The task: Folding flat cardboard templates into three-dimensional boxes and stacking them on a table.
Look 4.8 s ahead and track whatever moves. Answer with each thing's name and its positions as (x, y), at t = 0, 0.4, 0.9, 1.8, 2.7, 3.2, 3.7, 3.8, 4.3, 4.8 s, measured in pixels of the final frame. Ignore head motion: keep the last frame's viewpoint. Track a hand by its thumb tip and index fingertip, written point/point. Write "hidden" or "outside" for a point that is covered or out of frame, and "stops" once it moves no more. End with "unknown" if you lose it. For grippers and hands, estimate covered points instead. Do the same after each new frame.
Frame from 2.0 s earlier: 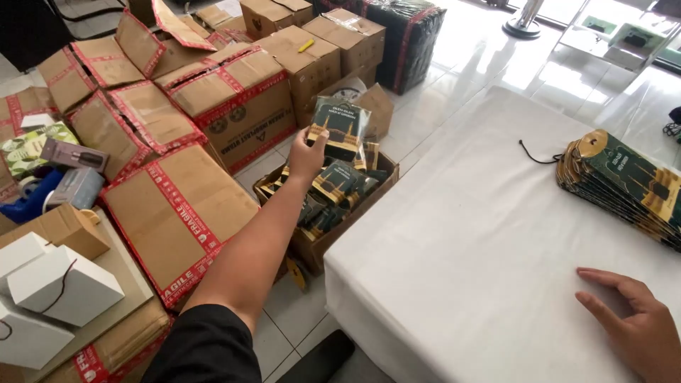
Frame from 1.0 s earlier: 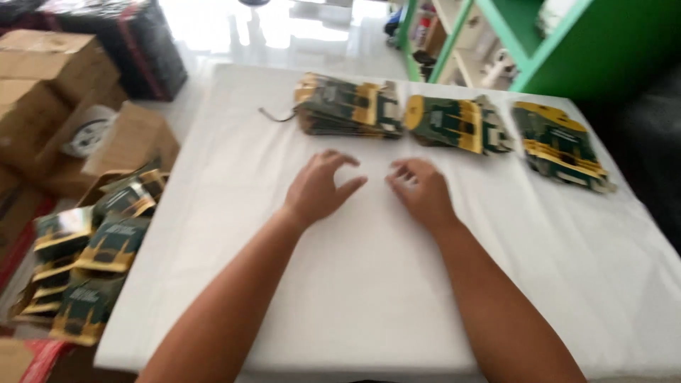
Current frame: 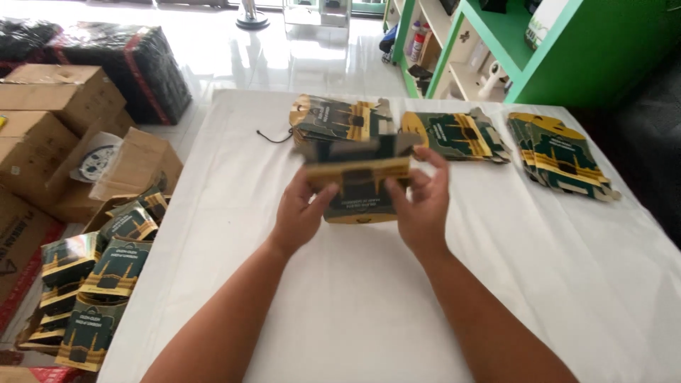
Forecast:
green and gold cardboard box template with cord: (359, 181) (359, 190) (355, 194) (361, 202) (362, 194) (361, 194) (361, 194) (357, 194) (378, 181) (368, 180)
left hand: (333, 189)/(330, 167) (360, 211)/(332, 153) (377, 216)/(327, 145) (338, 205)/(346, 191) (358, 222)/(361, 199) (353, 217)/(357, 209) (354, 225)/(337, 198) (340, 210)/(306, 161) (368, 216)/(362, 183) (359, 215)/(356, 202)
right hand: (376, 185)/(414, 150) (366, 199)/(371, 169) (378, 208)/(394, 174) (386, 208)/(386, 198) (361, 226)/(386, 198) (366, 216)/(377, 204) (352, 239)/(381, 206) (355, 224)/(388, 204) (392, 189)/(384, 185) (370, 211)/(376, 204)

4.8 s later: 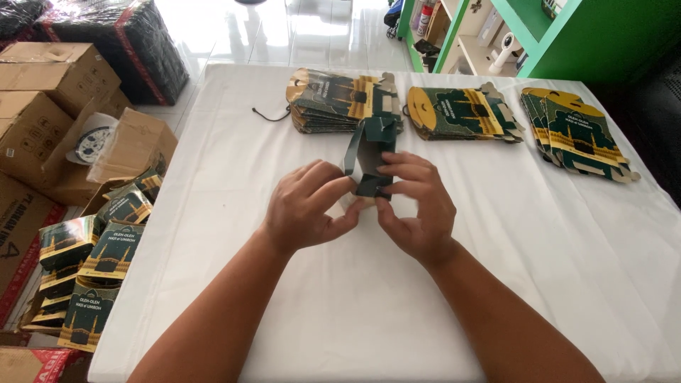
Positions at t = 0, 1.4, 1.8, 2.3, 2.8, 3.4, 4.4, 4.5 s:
green and gold cardboard box template with cord: (371, 162) (373, 167) (383, 176) (381, 176) (364, 177) (366, 175) (352, 170) (350, 168)
left hand: (362, 200)/(358, 185) (353, 181)/(348, 161) (366, 195)/(352, 183) (367, 197)/(344, 194) (363, 192)/(364, 169) (376, 204)/(375, 180) (357, 184)/(356, 178) (357, 179)/(355, 175)
right hand: (373, 195)/(381, 188) (410, 185)/(404, 167) (380, 176)/(384, 182) (379, 182)/(386, 191) (392, 187)/(369, 164) (376, 182)/(374, 170) (358, 204)/(368, 154) (365, 193)/(367, 161)

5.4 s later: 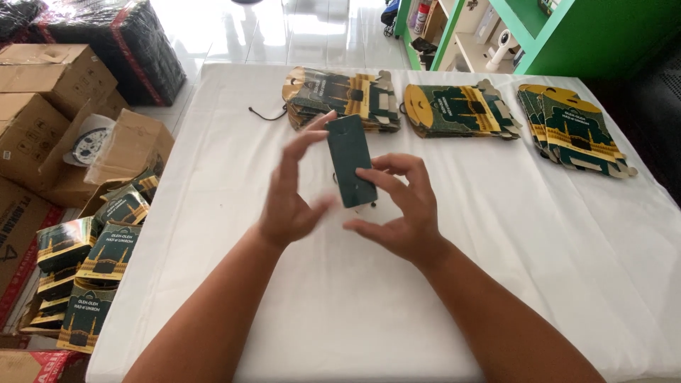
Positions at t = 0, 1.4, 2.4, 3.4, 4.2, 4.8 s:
green and gold cardboard box template with cord: (349, 163) (366, 176) (358, 164) (361, 176) (364, 168) (337, 155)
left hand: (337, 202)/(327, 134) (371, 224)/(363, 179) (375, 215)/(330, 134) (358, 193)/(349, 155) (365, 191)/(330, 121) (356, 183)/(311, 113)
right hand: (341, 227)/(360, 172) (374, 179)/(402, 126) (363, 192)/(393, 143) (372, 202)/(397, 153) (379, 171)/(417, 126) (387, 158)/(390, 157)

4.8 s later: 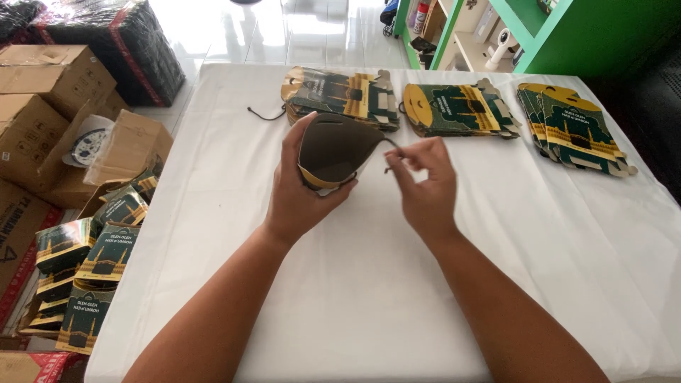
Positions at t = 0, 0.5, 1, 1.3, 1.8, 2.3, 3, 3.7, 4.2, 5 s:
green and gold cardboard box template with cord: (335, 154) (363, 190) (355, 172) (351, 168) (350, 165) (352, 165) (360, 170) (353, 175) (237, 138) hidden
left hand: (354, 182)/(309, 112) (370, 215)/(366, 150) (371, 205)/(331, 137) (354, 185)/(357, 171) (348, 178)/(342, 156) (338, 174)/(331, 140) (352, 173)/(355, 162) (358, 190)/(305, 110) (208, 203)/(205, 176) (122, 145)/(118, 140)
right hand: (385, 157)/(388, 156) (378, 207)/(369, 191) (394, 174)/(396, 165) (382, 169)/(381, 159) (373, 176)/(375, 152) (378, 175)/(387, 145) (365, 180)/(360, 155) (361, 198)/(390, 144) (361, 215)/(356, 185) (354, 218)/(349, 195)

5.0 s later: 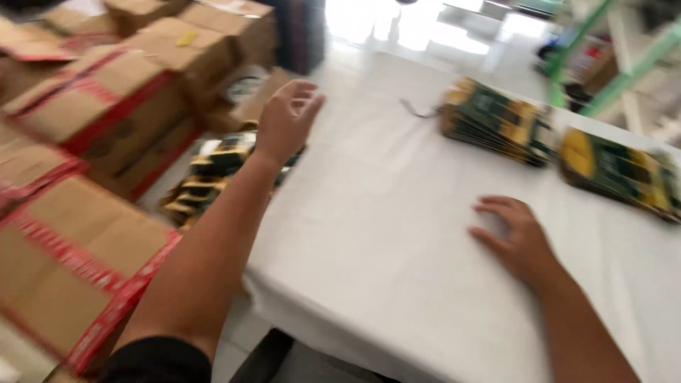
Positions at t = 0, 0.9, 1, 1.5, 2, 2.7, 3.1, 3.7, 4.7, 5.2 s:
green and gold cardboard box template with cord: (623, 173) (622, 166) (633, 168) (599, 143) (531, 180) (525, 182) (516, 181) (527, 195) (530, 182) (536, 182)
left hand: (322, 96)/(316, 91) (490, 207)/(492, 197) (490, 205)/(492, 196) (486, 152)/(485, 119) (519, 187)/(521, 165) (521, 194)/(517, 148) (526, 211)/(500, 136) (513, 209)/(526, 186) (520, 215)/(537, 183) (520, 209)/(534, 173)
right hand: (473, 231)/(475, 209) (644, 202)/(644, 209) (665, 195)/(665, 198) (623, 173)/outside (555, 198)/(561, 170) (532, 207)/(547, 169) (541, 210)/(610, 173) (544, 208)/(553, 179) (516, 223)/(561, 200) (519, 213)/(533, 196)

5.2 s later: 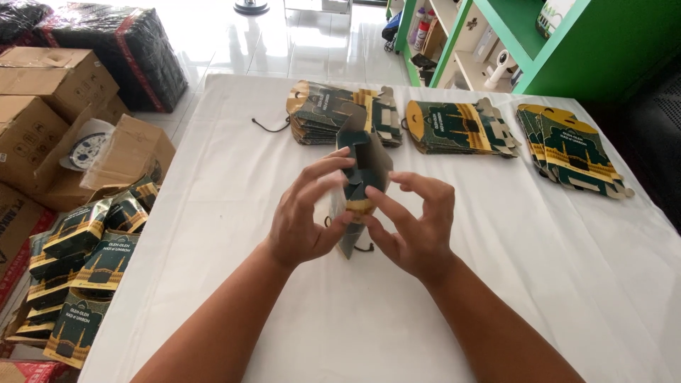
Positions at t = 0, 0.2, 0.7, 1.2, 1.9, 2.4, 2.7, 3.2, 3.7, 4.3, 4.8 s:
green and gold cardboard box template with cord: (363, 181) (364, 183) (364, 182) (382, 178) (362, 181) (363, 175) (361, 175) (363, 170) (376, 184) (377, 192) (375, 193)
left hand: (354, 215)/(346, 180) (354, 213)/(360, 203) (354, 220)/(359, 198) (360, 215)/(358, 175) (352, 220)/(355, 204) (354, 217)/(357, 210) (355, 217)/(356, 213) (351, 192)/(330, 163) (361, 210)/(351, 179) (363, 212)/(341, 205) (362, 206)/(337, 204)
right hand: (367, 212)/(368, 194) (371, 213)/(376, 199) (354, 242)/(381, 206) (397, 183)/(402, 157) (373, 212)/(389, 197) (370, 216)/(365, 208) (366, 218)/(369, 211) (371, 245)/(377, 204) (393, 194)/(394, 187) (369, 196)/(378, 205) (374, 201)/(380, 205)

